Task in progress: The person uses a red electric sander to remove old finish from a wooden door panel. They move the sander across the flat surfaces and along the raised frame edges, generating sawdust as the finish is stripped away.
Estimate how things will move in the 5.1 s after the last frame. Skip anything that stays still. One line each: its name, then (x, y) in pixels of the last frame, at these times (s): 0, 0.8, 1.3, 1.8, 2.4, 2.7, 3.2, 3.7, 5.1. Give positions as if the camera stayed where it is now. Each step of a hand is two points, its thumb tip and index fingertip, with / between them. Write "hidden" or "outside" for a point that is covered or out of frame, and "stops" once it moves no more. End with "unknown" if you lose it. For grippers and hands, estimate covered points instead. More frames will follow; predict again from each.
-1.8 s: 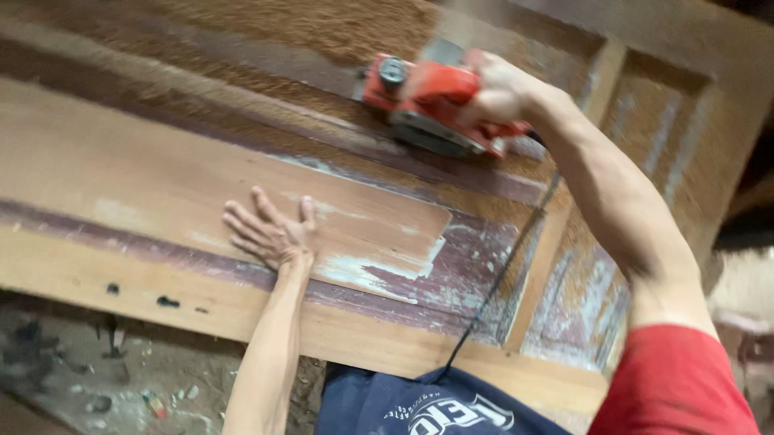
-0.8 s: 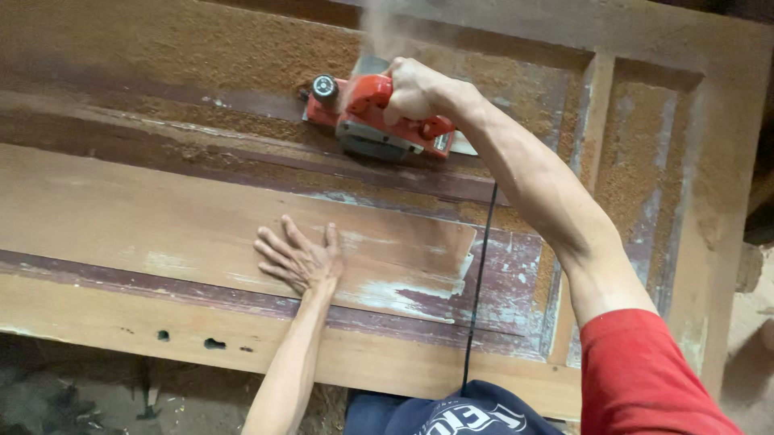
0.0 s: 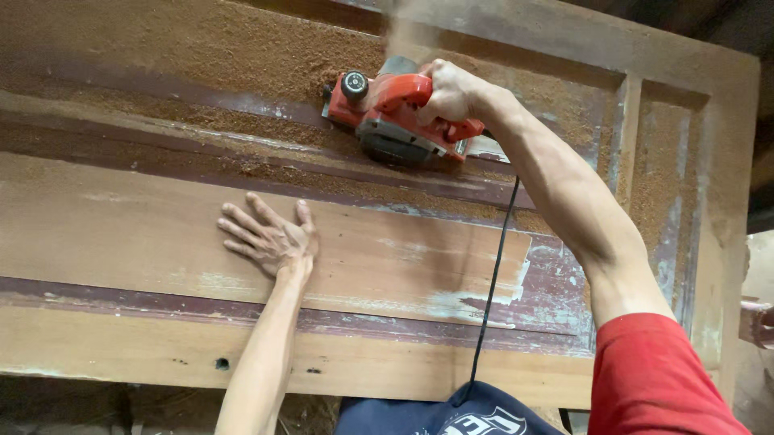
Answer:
red corded electric sander: (403, 116) (336, 98) (293, 102) (238, 91) (480, 146) (551, 159) (511, 142) (443, 128) (281, 94)
left hand: (298, 202)/(243, 193) (299, 202)/(246, 193) (297, 203)/(244, 193) (299, 202)/(245, 193) (295, 199)/(242, 193) (296, 201)/(244, 192) (294, 201)/(242, 195) (296, 201)/(244, 194) (119, 181)/(59, 173)
right hand: (428, 121)/(420, 111) (356, 97)/(355, 91) (311, 96)/(313, 92) (248, 88)/(253, 78) (503, 149)/(494, 135) (582, 167)/(573, 155) (543, 153)/(535, 141) (472, 130)/(465, 118) (309, 92)/(302, 79)

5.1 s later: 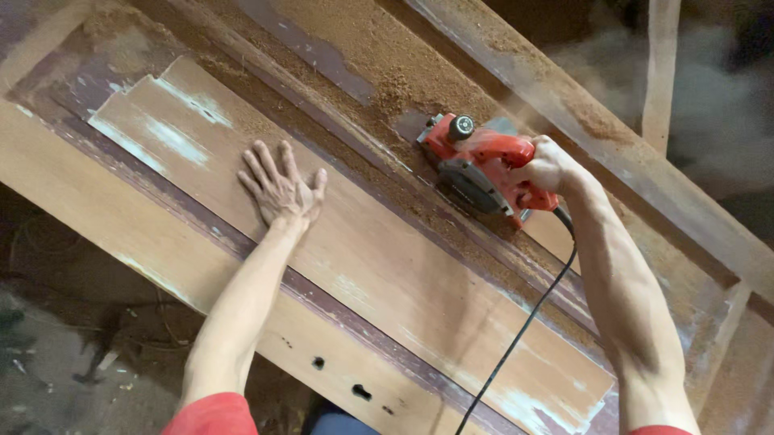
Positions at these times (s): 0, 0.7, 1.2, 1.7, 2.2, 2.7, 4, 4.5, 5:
red corded electric sander: (484, 169) (430, 130) (399, 105) (368, 83) (314, 42) (269, 9) (433, 131) (679, 310) (688, 311)
left hand: (320, 171)/(279, 141) (323, 172)/(285, 141) (312, 160)/(273, 125) (261, 118)/(220, 91) (260, 120)/(221, 91) (261, 117)/(224, 90) (264, 119)/(227, 93) (440, 280)/(402, 255) (469, 291)/(432, 265)
right hand: (512, 181)/(507, 167) (448, 140)/(447, 134) (416, 114)/(416, 108) (384, 90)/(383, 83) (328, 45)/(333, 44) (278, 7)/(288, 2) (433, 130)/(412, 118) (698, 325)/(676, 302) (709, 331)/(708, 314)

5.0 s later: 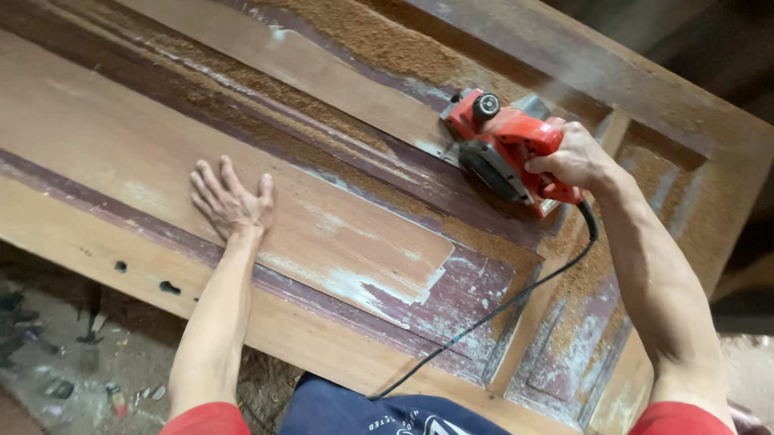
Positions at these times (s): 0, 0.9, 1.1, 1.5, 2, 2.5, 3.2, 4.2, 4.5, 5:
red corded electric sander: (510, 151) (422, 97) (407, 88) (363, 65) (299, 32) (248, 7) outside outside outside outside
left hand: (267, 177)/(218, 156) (266, 177)/(219, 158) (264, 176)/(218, 158) (267, 177)/(220, 157) (262, 172)/(216, 151) (122, 78)/(68, 62) (128, 80)/(72, 62) (34, 40)/outside stops
right hand: (531, 167)/(535, 149) (437, 101)/(435, 89) (421, 92)/(418, 81) (378, 68)/(378, 65) (312, 35)/(317, 34) (261, 8)/(264, 5) outside outside outside outside

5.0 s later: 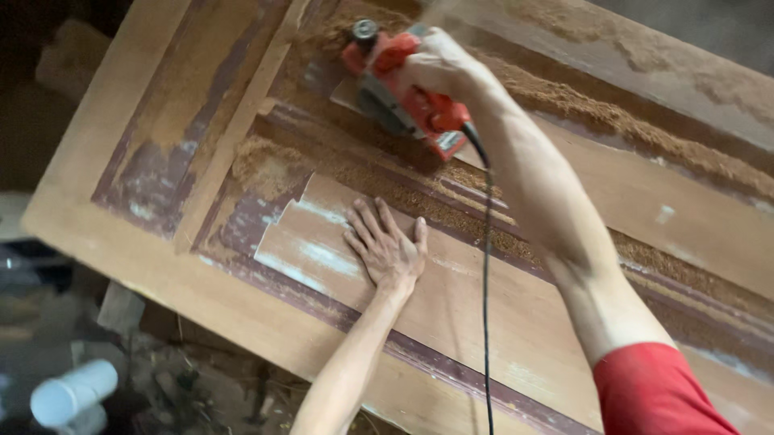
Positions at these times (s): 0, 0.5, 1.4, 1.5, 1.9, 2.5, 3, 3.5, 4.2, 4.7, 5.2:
red corded electric sander: (403, 91) (384, 66) outside outside outside outside outside outside (734, 181) (681, 152) (621, 136)
left hand: (418, 219)/(372, 198) (421, 219)/(375, 196) (542, 297)/(492, 280) (609, 315)/(555, 295) (677, 326)/(623, 301) (670, 322)/(619, 299) (668, 321)/(618, 299) (677, 323)/(623, 300) (539, 250)/(479, 229) (531, 241)/(464, 219) (535, 239)/(468, 218)
right hand: (405, 88)/(400, 81) (366, 53)/(363, 59) outside outside outside outside outside outside (773, 187)/(756, 175) (699, 159)/(691, 149) (642, 135)/(636, 123)

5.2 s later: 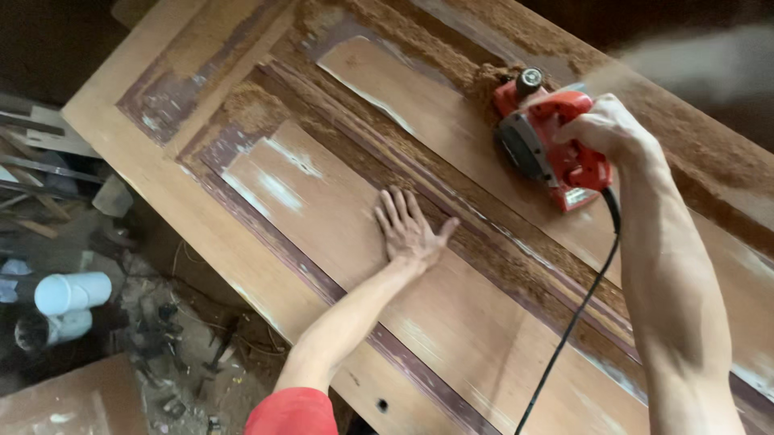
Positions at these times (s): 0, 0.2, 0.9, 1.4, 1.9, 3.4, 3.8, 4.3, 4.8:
red corded electric sander: (548, 139) (538, 128) (463, 79) (419, 54) (376, 24) outside outside outside outside
left hand: (455, 218)/(405, 188) (424, 199)/(390, 173) (375, 158)/(340, 133) (376, 159)/(342, 135) (376, 160)/(341, 133) (490, 336)/(453, 297) outside/(534, 393) outside/(536, 396) (578, 416)/(528, 386)
right hand: (562, 140)/(564, 131) (553, 130)/(554, 125) (476, 81)/(481, 78) (427, 52)/(431, 49) (377, 23)/(364, 10) outside outside outside outside

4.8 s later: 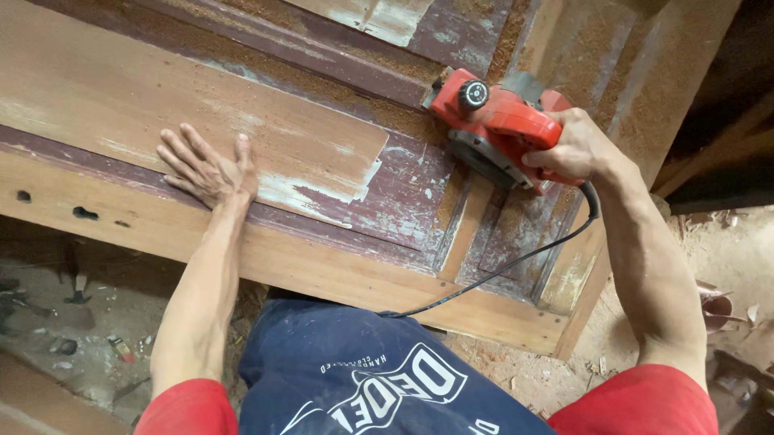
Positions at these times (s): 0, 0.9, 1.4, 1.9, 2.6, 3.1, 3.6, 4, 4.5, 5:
red corded electric sander: (502, 133) (401, 91) (365, 79) (333, 80) (262, 44) (198, 17) outside outside outside outside
left hand: (242, 138)/(178, 126) (245, 138)/(181, 126) (248, 139)/(181, 127) (168, 113)/(107, 102) (171, 114)/(110, 102) (174, 113)/(107, 99) (172, 115)/(109, 98) (43, 67)/outside stops
right hand: (533, 163)/(528, 150) (435, 115)/(422, 95) (395, 101)/(388, 84) (349, 86)/(353, 71) (281, 55)/(289, 39) (217, 29)/(212, 13) (179, 14)/(180, 0) (138, 1)/outside outside outside

